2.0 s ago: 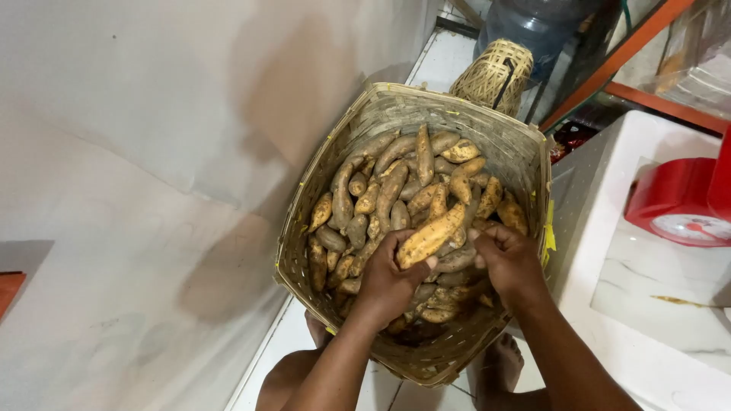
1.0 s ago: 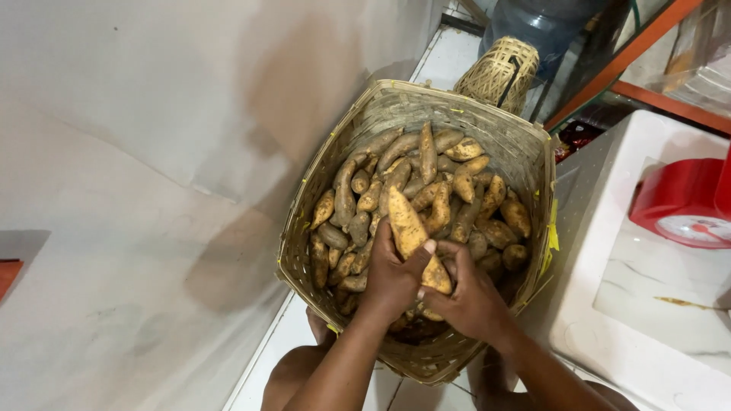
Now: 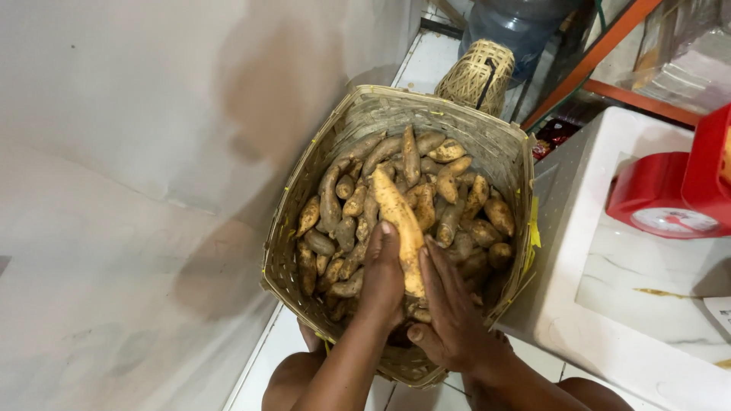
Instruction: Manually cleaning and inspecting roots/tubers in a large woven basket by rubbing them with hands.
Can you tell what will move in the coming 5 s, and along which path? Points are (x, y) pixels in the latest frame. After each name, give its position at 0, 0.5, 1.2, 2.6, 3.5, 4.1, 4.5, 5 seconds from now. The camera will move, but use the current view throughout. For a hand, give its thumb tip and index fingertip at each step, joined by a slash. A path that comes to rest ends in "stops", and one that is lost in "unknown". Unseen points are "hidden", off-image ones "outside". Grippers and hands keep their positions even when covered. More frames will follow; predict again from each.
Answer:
long curved yellow-orange sweet potato: (403, 231) (417, 235) (447, 265) (447, 292) (429, 240) (440, 245) (465, 281) (440, 244)
left hand: (388, 225)/(405, 219) (408, 231)/(406, 220) (443, 258)/(445, 226) (450, 272)/(454, 250) (417, 244)/(430, 246) (426, 244)/(445, 247) (453, 266)/(474, 262) (433, 252)/(440, 249)
right hand: (411, 332)/(424, 254) (418, 301)/(434, 242) (449, 261)/(463, 203) (478, 256)/(466, 203) (428, 277)/(448, 223) (435, 264)/(434, 232) (473, 229)/(445, 225) (447, 261)/(451, 223)

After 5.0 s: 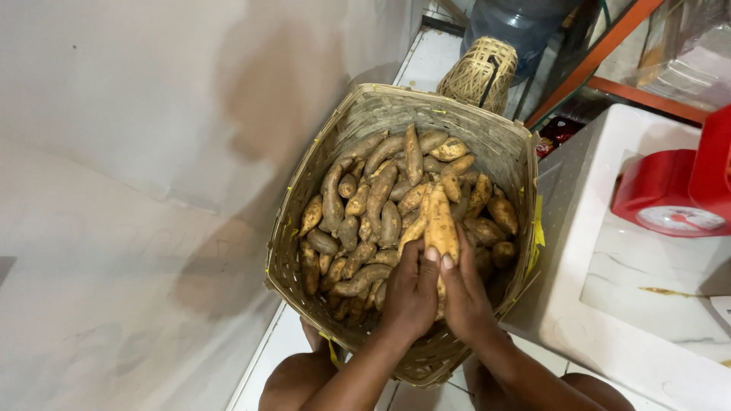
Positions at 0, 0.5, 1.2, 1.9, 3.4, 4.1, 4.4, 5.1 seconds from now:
long curved yellow-orange sweet potato: (441, 242) (476, 260) (479, 277) (454, 259) (457, 265) (467, 256) (469, 269) (418, 240)
left hand: (434, 250)/(441, 247) (476, 283)/(457, 284) (456, 277)/(466, 295) (432, 256)/(449, 261) (434, 256)/(470, 274) (458, 268)/(452, 245) (451, 257)/(455, 256) (397, 239)/(357, 206)
right hand: (448, 259)/(452, 221) (503, 205)/(476, 223) (503, 207)/(468, 229) (457, 236)/(423, 242) (443, 264)/(435, 245) (461, 239)/(448, 242) (523, 207)/(510, 223) (426, 284)/(430, 289)

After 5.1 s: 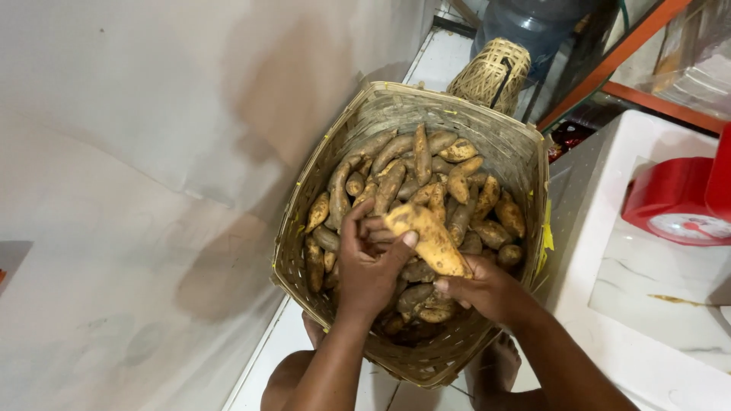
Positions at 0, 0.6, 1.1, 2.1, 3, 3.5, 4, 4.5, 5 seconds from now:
long curved yellow-orange sweet potato: (431, 240) (405, 280) (421, 263) (416, 253) (417, 274) (408, 261) (418, 248) (402, 275) (416, 266)
left hand: (411, 237)/(370, 203) (410, 255)/(413, 236) (439, 256)/(425, 229) (438, 256)/(390, 209) (419, 244)/(409, 231) (401, 223)/(396, 219) (444, 250)/(390, 205) (401, 243)/(402, 221) (419, 238)/(404, 231)
right hand: (437, 284)/(440, 289) (423, 344)/(423, 338) (415, 322)/(403, 299) (427, 288)/(440, 258) (422, 339)/(409, 320) (421, 301)/(433, 279) (424, 296)/(438, 247) (403, 334)/(396, 306) (418, 305)/(411, 284)

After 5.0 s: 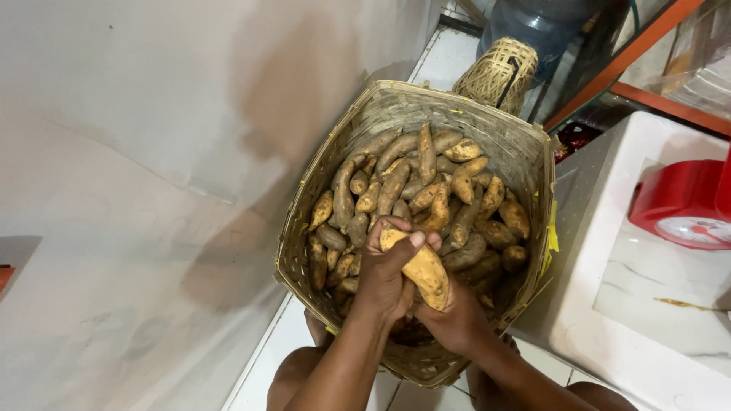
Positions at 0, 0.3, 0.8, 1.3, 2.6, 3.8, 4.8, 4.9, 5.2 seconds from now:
long curved yellow-orange sweet potato: (419, 265) (415, 270) (413, 283) (417, 281) (423, 289) (448, 240) (429, 253) (422, 262) (430, 248)
left hand: (423, 237)/(408, 230) (420, 235)/(410, 238) (426, 244)/(418, 241) (413, 230)/(407, 231) (434, 272)/(438, 247) (378, 242)/(360, 177) (451, 250)/(419, 221) (410, 220)/(424, 226) (453, 252)/(389, 218)
right hand: (421, 304)/(414, 283) (406, 321)/(408, 314) (414, 337)/(409, 320) (411, 335)/(410, 321) (427, 358)/(424, 341) (444, 285)/(459, 252) (416, 299)/(419, 292) (411, 309)/(417, 268) (430, 296)/(429, 269)

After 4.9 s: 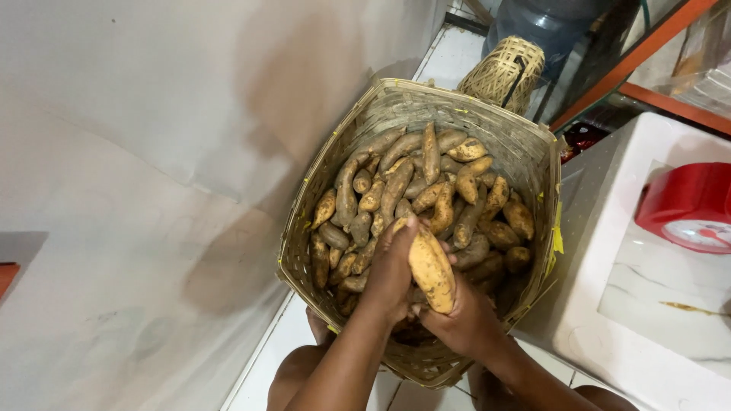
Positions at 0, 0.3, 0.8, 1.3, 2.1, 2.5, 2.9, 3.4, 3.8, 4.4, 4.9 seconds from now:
long curved yellow-orange sweet potato: (426, 263) (433, 248) (415, 264) (434, 267) (480, 239) (476, 257) (494, 287) (486, 258) (478, 267) (491, 269) (481, 256)
left hand: (414, 220)/(428, 226) (458, 253)/(393, 218) (405, 219)/(416, 229) (424, 244)/(430, 223) (448, 262)/(442, 241) (486, 305)/(482, 272) (482, 329)/(504, 327) (487, 305)/(461, 262) (479, 298)/(487, 287) (501, 306)/(482, 272) (481, 301)/(460, 254)
right hand: (414, 309)/(420, 267) (434, 296)/(432, 269) (424, 306)/(435, 276) (440, 344)/(437, 332) (531, 218)/(521, 227) (458, 266)/(445, 249) (504, 279)/(481, 277) (462, 256)/(459, 250) (468, 268)/(457, 259) (504, 228)/(493, 244) (481, 233)/(458, 247)

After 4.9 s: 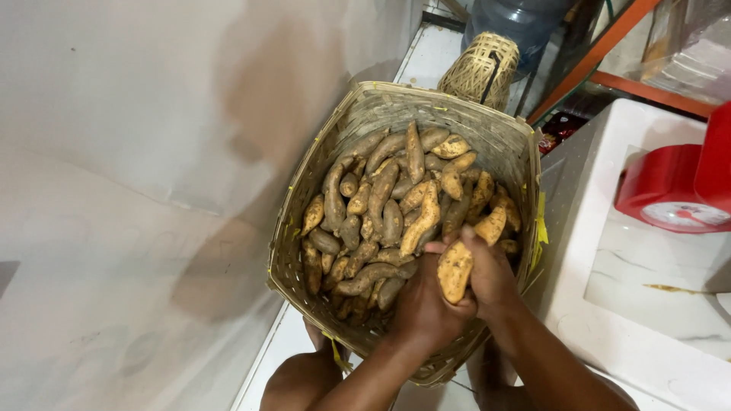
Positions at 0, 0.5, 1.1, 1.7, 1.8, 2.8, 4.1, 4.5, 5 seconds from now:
long curved yellow-orange sweet potato: (466, 253) (454, 248) (463, 258) (462, 260) (451, 251) (458, 275) (419, 248) (408, 225) (401, 269)
left hand: (469, 298)/(446, 253) (469, 297)/(464, 253) (477, 306)/(450, 261) (449, 303)/(438, 262) (440, 293)/(430, 252) (474, 315)/(475, 298) (394, 241)/(426, 257) (407, 235)/(384, 222) (401, 231)/(395, 232)
right hand: (465, 230)/(444, 246) (447, 261)/(431, 238) (482, 215)/(448, 229) (458, 230)/(450, 237) (430, 254)/(433, 234) (461, 233)/(445, 245) (411, 269)/(408, 233) (419, 274)/(413, 251) (410, 322)/(421, 288)

